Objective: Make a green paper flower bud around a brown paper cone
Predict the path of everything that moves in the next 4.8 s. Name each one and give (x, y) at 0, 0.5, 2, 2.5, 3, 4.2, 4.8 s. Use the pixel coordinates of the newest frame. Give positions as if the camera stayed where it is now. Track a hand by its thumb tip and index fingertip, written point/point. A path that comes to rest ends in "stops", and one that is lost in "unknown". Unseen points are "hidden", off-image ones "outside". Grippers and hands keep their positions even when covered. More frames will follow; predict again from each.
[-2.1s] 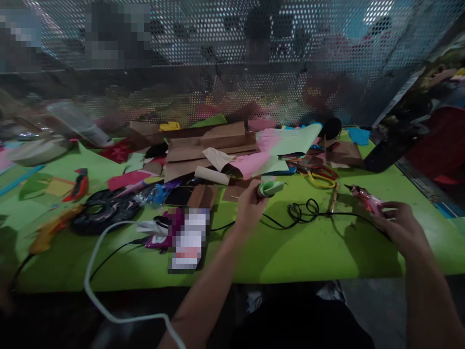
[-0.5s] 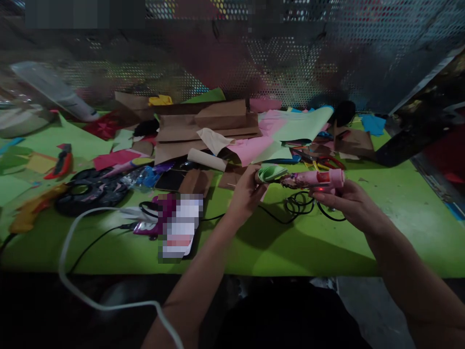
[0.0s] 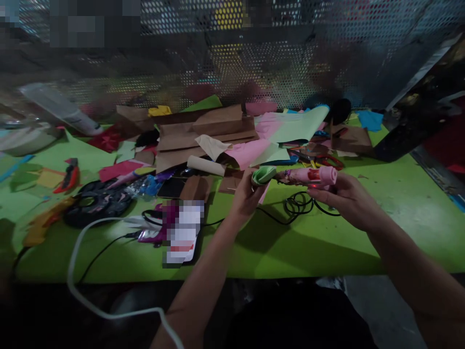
green paper flower bud on brown cone: (262, 176) (259, 178) (253, 182) (257, 179) (267, 179) (279, 189) (279, 188)
pink hot glue gun: (311, 178) (313, 178) (321, 178) (349, 174) (379, 193) (385, 197) (385, 197)
left hand: (267, 182)/(264, 177) (267, 184)/(264, 178) (270, 190)/(262, 186) (271, 192)/(263, 180) (272, 194)/(272, 182) (273, 186)/(278, 188) (273, 188)/(281, 189)
right hand: (305, 192)/(295, 176) (305, 194)/(299, 183) (308, 196)/(295, 178) (340, 189)/(333, 184) (383, 196)/(395, 209) (284, 180)/(282, 179) (284, 177)/(285, 175)

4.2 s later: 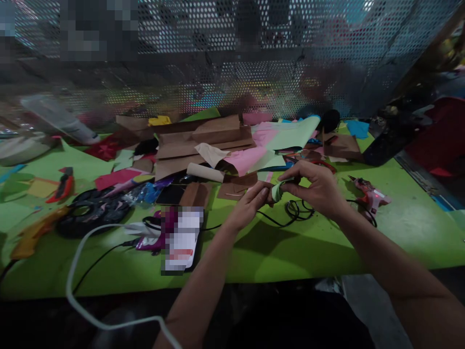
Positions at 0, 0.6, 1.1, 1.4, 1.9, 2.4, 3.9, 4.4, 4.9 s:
green paper flower bud on brown cone: (276, 192) (277, 191) (276, 188) (274, 188) (277, 186) (270, 181) (251, 175) (253, 175) (259, 181)
pink hot glue gun: (371, 197) (371, 197) (371, 197) (371, 197) (371, 197) (371, 197) (367, 191) (383, 177) (322, 189)
left hand: (271, 190)/(275, 192) (271, 191)/(279, 193) (267, 187)/(272, 190) (265, 185)/(268, 191) (272, 190)/(277, 195) (277, 197)/(276, 183) (270, 184)/(262, 185) (271, 185)/(263, 186) (271, 189)/(265, 185)
right hand: (281, 184)/(279, 183) (281, 181)/(282, 179) (280, 181)/(279, 170) (279, 177)/(281, 179) (285, 175)/(287, 178) (297, 170)/(293, 158) (369, 199)/(368, 198) (366, 194)/(361, 188) (313, 206)/(304, 196)

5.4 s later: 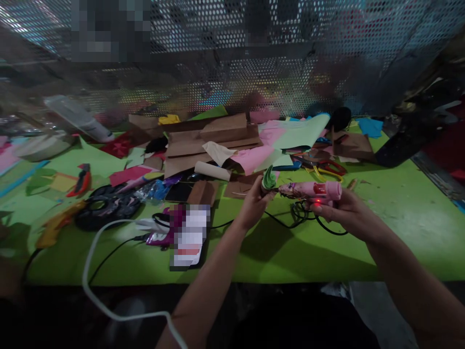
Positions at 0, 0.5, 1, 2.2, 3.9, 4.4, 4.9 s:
green paper flower bud on brown cone: (268, 181) (269, 182) (269, 182) (268, 181) (272, 173) (291, 182) (299, 189)
pink hot glue gun: (316, 192) (314, 193) (316, 193) (316, 193) (408, 211) stops
left hand: (278, 191)/(274, 185) (279, 191)/(276, 182) (278, 191)/(276, 183) (279, 190)/(275, 184) (280, 195)/(275, 188) (287, 199)/(284, 198) (292, 203)/(290, 199)

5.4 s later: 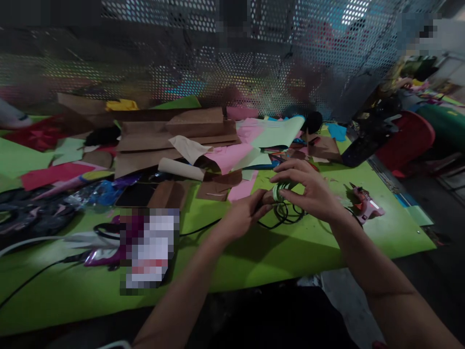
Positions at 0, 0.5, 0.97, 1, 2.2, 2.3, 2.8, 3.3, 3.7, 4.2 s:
green paper flower bud on brown cone: (278, 193) (280, 195) (279, 195) (278, 194) (237, 162) (236, 162) (238, 160) (249, 165) stops
left hand: (271, 206)/(268, 202) (273, 208)/(271, 201) (272, 208)/(268, 202) (271, 206)/(267, 201) (246, 177)/(244, 180) (244, 176)/(242, 180) (246, 178)/(240, 179) (252, 182)/(246, 184) (255, 184)/(248, 181) (254, 183)/(247, 187)
right hand: (282, 188)/(271, 183) (283, 189)/(277, 185) (280, 189)/(276, 183) (281, 188)/(277, 180) (284, 181)/(279, 180) (286, 179)/(280, 179) (282, 180)/(280, 183) (265, 174)/(259, 174) (256, 172)/(253, 175) (259, 172)/(256, 175)

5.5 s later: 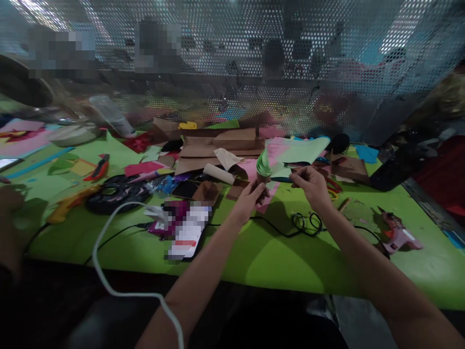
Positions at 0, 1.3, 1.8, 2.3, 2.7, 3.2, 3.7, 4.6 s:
green paper flower bud on brown cone: (264, 168) (279, 176) (281, 176) (282, 178) (282, 178) (282, 178) (282, 177) (285, 182)
left hand: (267, 183)/(268, 183) (283, 192)/(276, 193) (284, 193)/(278, 193) (284, 193)/(278, 194) (283, 193)/(278, 194) (284, 194)/(278, 194) (284, 194)/(278, 195) (286, 198)/(283, 197)
right hand: (289, 175)/(296, 178) (292, 187)/(285, 184) (289, 190)/(281, 187) (288, 189)/(283, 190) (288, 190)/(284, 190) (287, 190)/(285, 191) (290, 189)/(287, 194) (279, 195)/(282, 190)

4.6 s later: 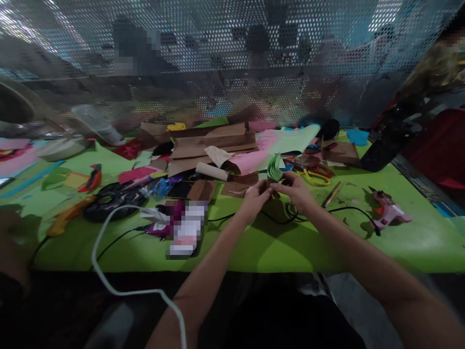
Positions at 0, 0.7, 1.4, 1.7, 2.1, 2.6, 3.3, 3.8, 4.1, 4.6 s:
left hand: (277, 187)/(275, 187) (268, 182)/(264, 181) (270, 183)/(265, 182) (272, 183)/(267, 183) (275, 186)/(275, 186) (274, 185)/(274, 187) (273, 184)/(273, 187) (273, 183)/(271, 188) (272, 183)/(271, 186) (271, 186)/(268, 184)
right hand: (270, 185)/(273, 180) (269, 187)/(272, 181) (269, 188)/(272, 182) (270, 186)/(272, 181) (270, 186)/(272, 180) (274, 180)/(272, 179) (274, 182)/(273, 178) (273, 183)/(277, 174) (281, 175)/(284, 170) (278, 179)/(278, 182)

